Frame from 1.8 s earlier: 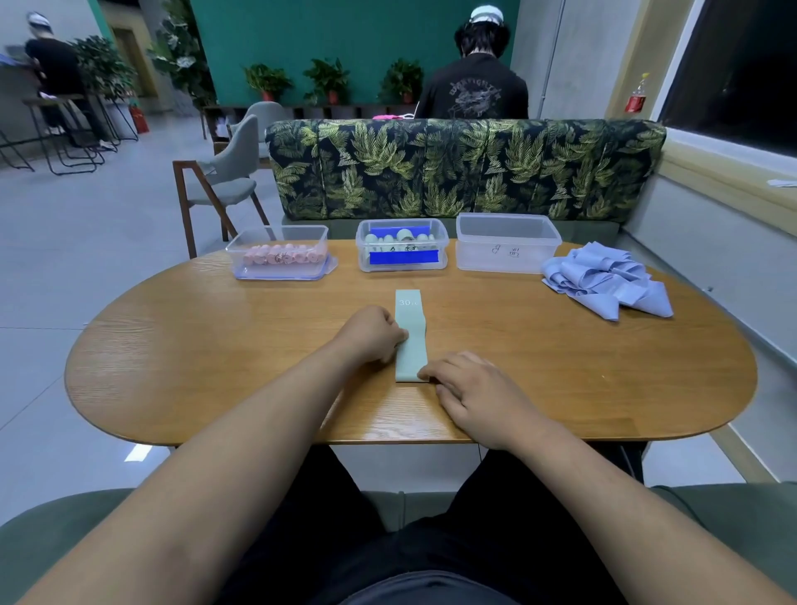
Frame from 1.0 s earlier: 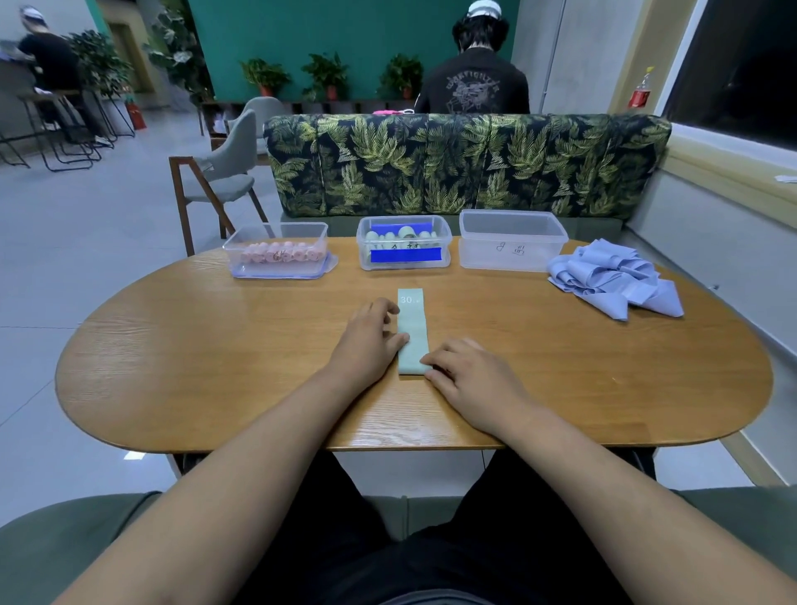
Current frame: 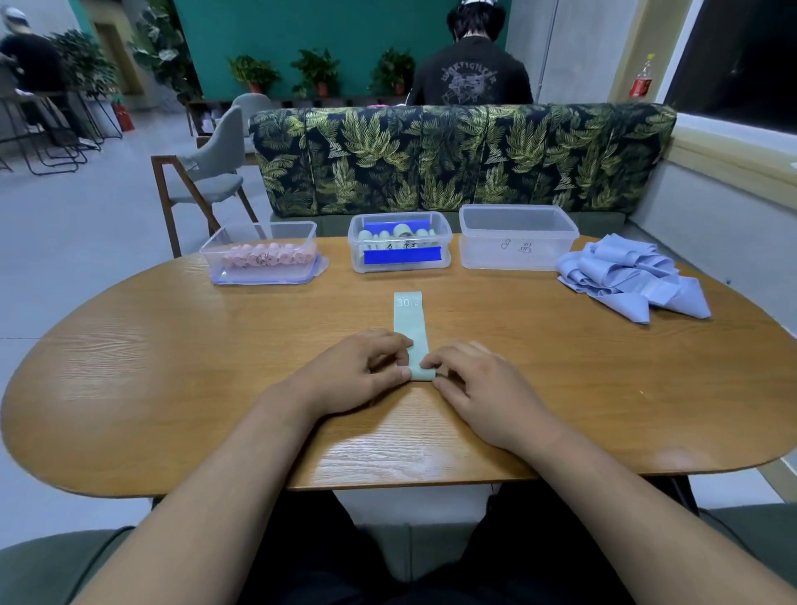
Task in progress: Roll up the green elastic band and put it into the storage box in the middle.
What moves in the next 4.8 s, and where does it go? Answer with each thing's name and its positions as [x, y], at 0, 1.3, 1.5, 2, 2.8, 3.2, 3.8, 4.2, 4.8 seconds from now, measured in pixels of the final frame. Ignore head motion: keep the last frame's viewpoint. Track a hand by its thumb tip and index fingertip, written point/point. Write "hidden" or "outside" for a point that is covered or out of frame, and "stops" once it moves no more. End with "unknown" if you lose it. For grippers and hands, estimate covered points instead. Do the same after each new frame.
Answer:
green elastic band: [412, 336] [412, 326] [411, 328] [412, 318] [411, 315] stops
left hand: [408, 371]/[404, 369] [391, 311]/[395, 314] [394, 295]/[385, 310] [418, 360]/[407, 346] [402, 327]/[401, 332] [381, 308]/[385, 308] [409, 305]/[398, 301] [408, 319]/[392, 322] [402, 321]/[387, 300]
right hand: [435, 378]/[425, 367] [428, 353]/[420, 351] [429, 351]/[427, 355] [428, 353]/[421, 349] [423, 345]/[428, 342] [424, 336]/[430, 339] [425, 330]/[426, 332] [424, 340]/[424, 327] [425, 331]/[421, 325]

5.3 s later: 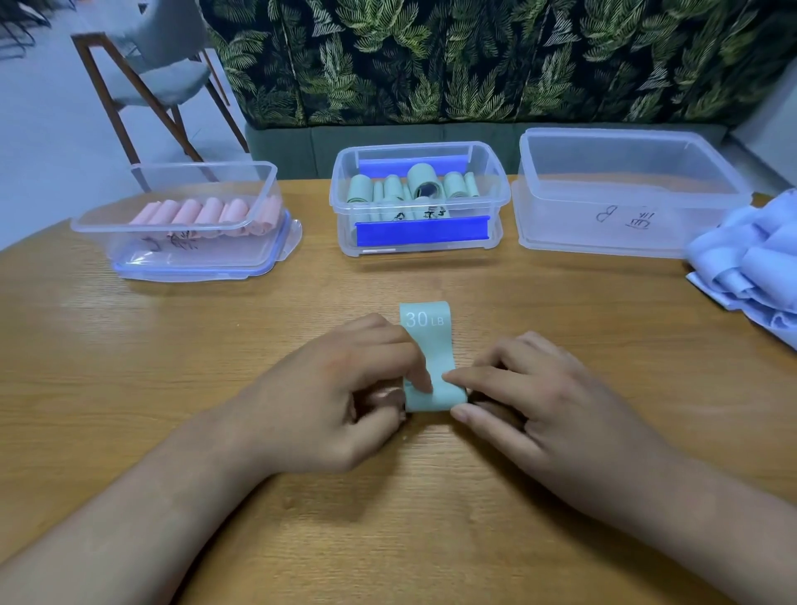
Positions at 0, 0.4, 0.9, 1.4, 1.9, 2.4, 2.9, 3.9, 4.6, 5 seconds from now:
green elastic band: [431, 359] [431, 352] [434, 345] [428, 336] [432, 317] [463, 309] [499, 336] [493, 350] [488, 335] [485, 187]
left hand: [392, 398]/[415, 390] [422, 396]/[420, 374] [418, 369]/[416, 367] [411, 367]/[414, 343] [423, 350]/[424, 311] [456, 309]/[458, 290] [484, 315]/[485, 288] [492, 382]/[505, 318] [469, 366]/[487, 303] [397, 229]/[389, 175]
right hand: [461, 406]/[448, 380] [482, 391]/[465, 388] [483, 383]/[451, 358] [486, 381]/[456, 375] [492, 365]/[462, 319] [531, 327]/[523, 286] [510, 351]/[513, 325] [496, 361]/[473, 344] [474, 346]/[471, 328] [489, 188]/[499, 165]

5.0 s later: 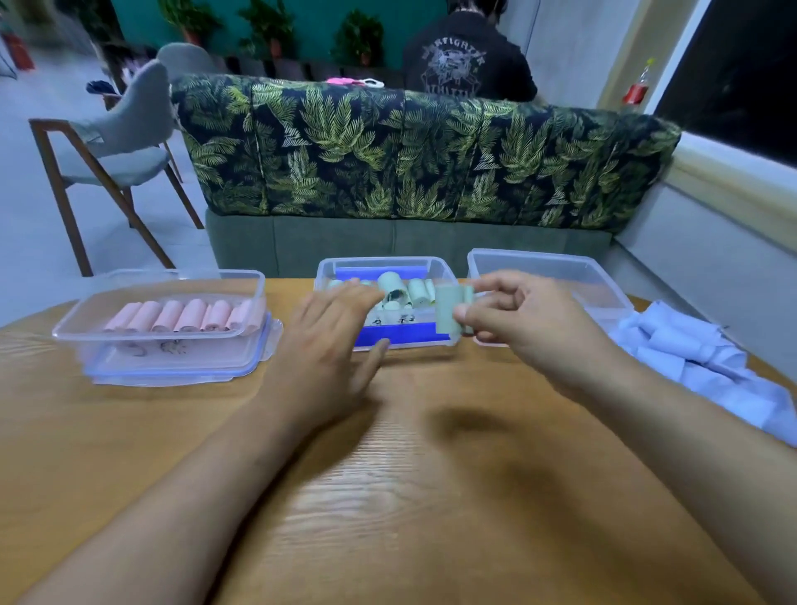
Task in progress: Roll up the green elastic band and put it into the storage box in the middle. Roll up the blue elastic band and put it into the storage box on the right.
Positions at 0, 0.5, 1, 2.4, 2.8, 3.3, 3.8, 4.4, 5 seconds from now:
blue elastic band: hidden hidden hidden hidden [683, 352] [678, 357] [606, 450] [558, 455] [543, 438]
left hand: [380, 338]/[374, 294] [353, 340]/[354, 312] [353, 341]/[354, 313] [438, 460]/[441, 445] [429, 455]/[436, 437] [414, 467]/[425, 451] [402, 458]/[407, 440] [521, 493]/[510, 426] [477, 522]/[545, 470]
right hand: [457, 313]/[462, 294] [436, 294]/[437, 288] [427, 293]/[434, 293] [697, 369]/[683, 348] [698, 375]/[688, 371] [724, 360]/[697, 365] [509, 498]/[510, 497] [628, 450]/[606, 397] [610, 450]/[585, 435]

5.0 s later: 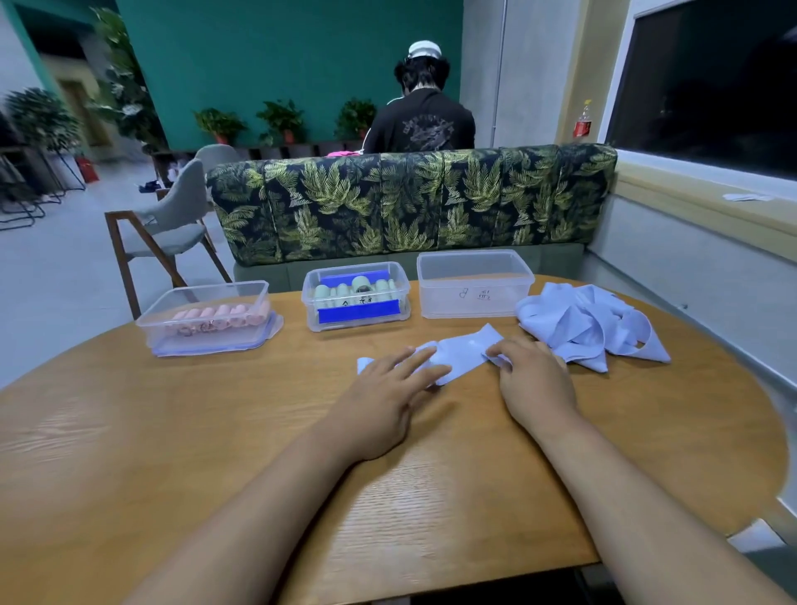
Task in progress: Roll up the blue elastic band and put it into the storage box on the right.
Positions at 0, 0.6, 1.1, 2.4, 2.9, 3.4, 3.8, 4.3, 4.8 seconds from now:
blue elastic band: [448, 354] [422, 372] [379, 346] [404, 351] [413, 372] [402, 375] [388, 380] [378, 417] [377, 422]
left hand: [398, 402]/[443, 368] [389, 363]/[402, 361] [308, 328]/[319, 319] [345, 376]/[355, 363] [362, 381]/[358, 391] [360, 376]/[357, 356] [360, 376]/[355, 357] [360, 396]/[359, 384] [356, 506]/[367, 478]
right hand: [505, 365]/[488, 358] [400, 402]/[401, 364] [443, 368]/[429, 361] [468, 341]/[461, 329] [480, 384]/[468, 358] [465, 390]/[439, 368] [447, 428]/[431, 425] [392, 503]/[384, 482] [394, 512]/[387, 482]

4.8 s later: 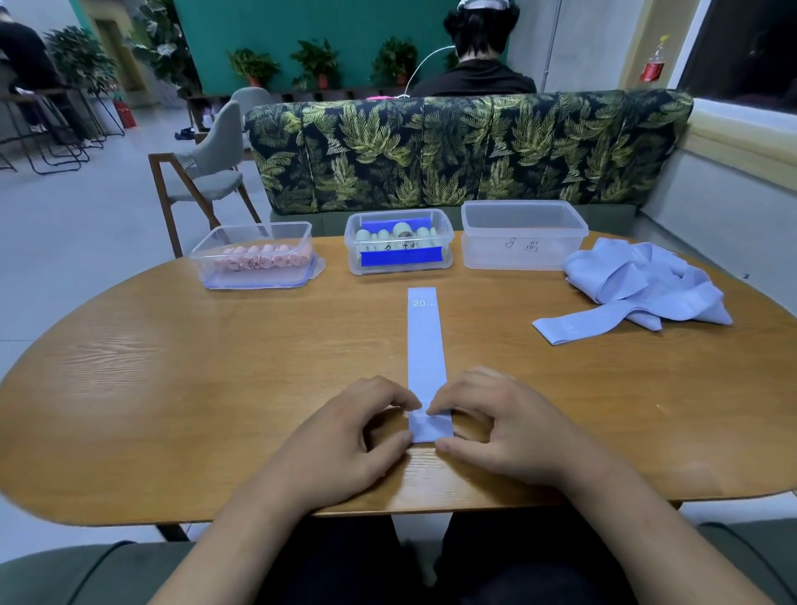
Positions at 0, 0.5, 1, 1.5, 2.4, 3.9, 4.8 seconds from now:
blue elastic band: [426, 359] [425, 357] [426, 359] [426, 356] [426, 348] [424, 331] [421, 326]
left hand: [404, 433]/[415, 409] [412, 427]/[422, 422] [414, 435]/[423, 431] [417, 433]/[424, 421] [412, 423]/[423, 400] [420, 371]/[417, 363] [421, 375]/[422, 364]
right hand: [440, 442]/[433, 415] [445, 420]/[443, 422] [444, 434]/[444, 434] [447, 421]/[441, 420] [451, 411]/[434, 397] [459, 325]/[441, 332] [441, 363]/[438, 361]

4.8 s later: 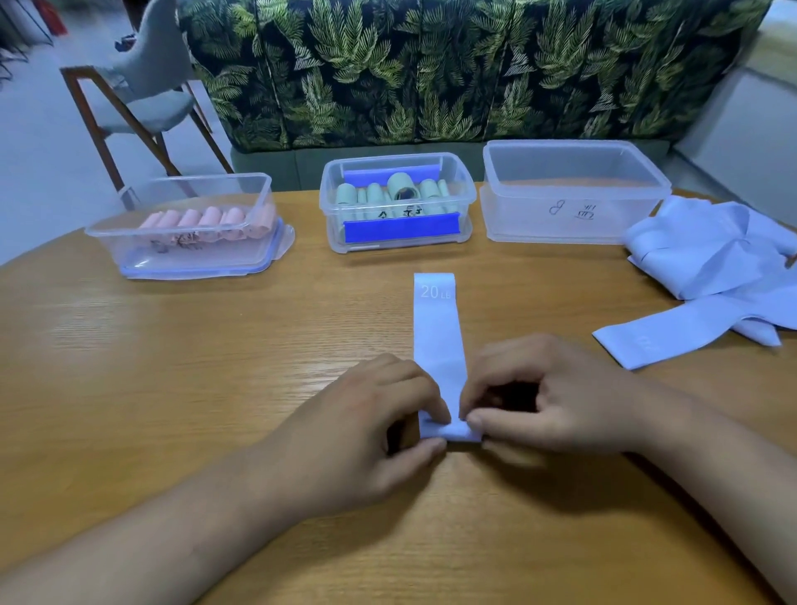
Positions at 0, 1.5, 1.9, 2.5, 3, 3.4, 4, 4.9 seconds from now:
left hand: [442, 439]/[443, 421] [415, 317]/[421, 309] [425, 342]/[432, 326] [445, 466]/[435, 448] [444, 484]/[443, 478] [455, 477]/[438, 477] [449, 471]/[447, 460] [438, 432]/[437, 428]
right hand: [472, 418]/[468, 416] [467, 434]/[470, 394] [482, 475]/[473, 443] [487, 465]/[491, 459] [490, 491]/[492, 489] [486, 475]/[487, 481] [492, 464]/[478, 472] [478, 447]/[486, 441]

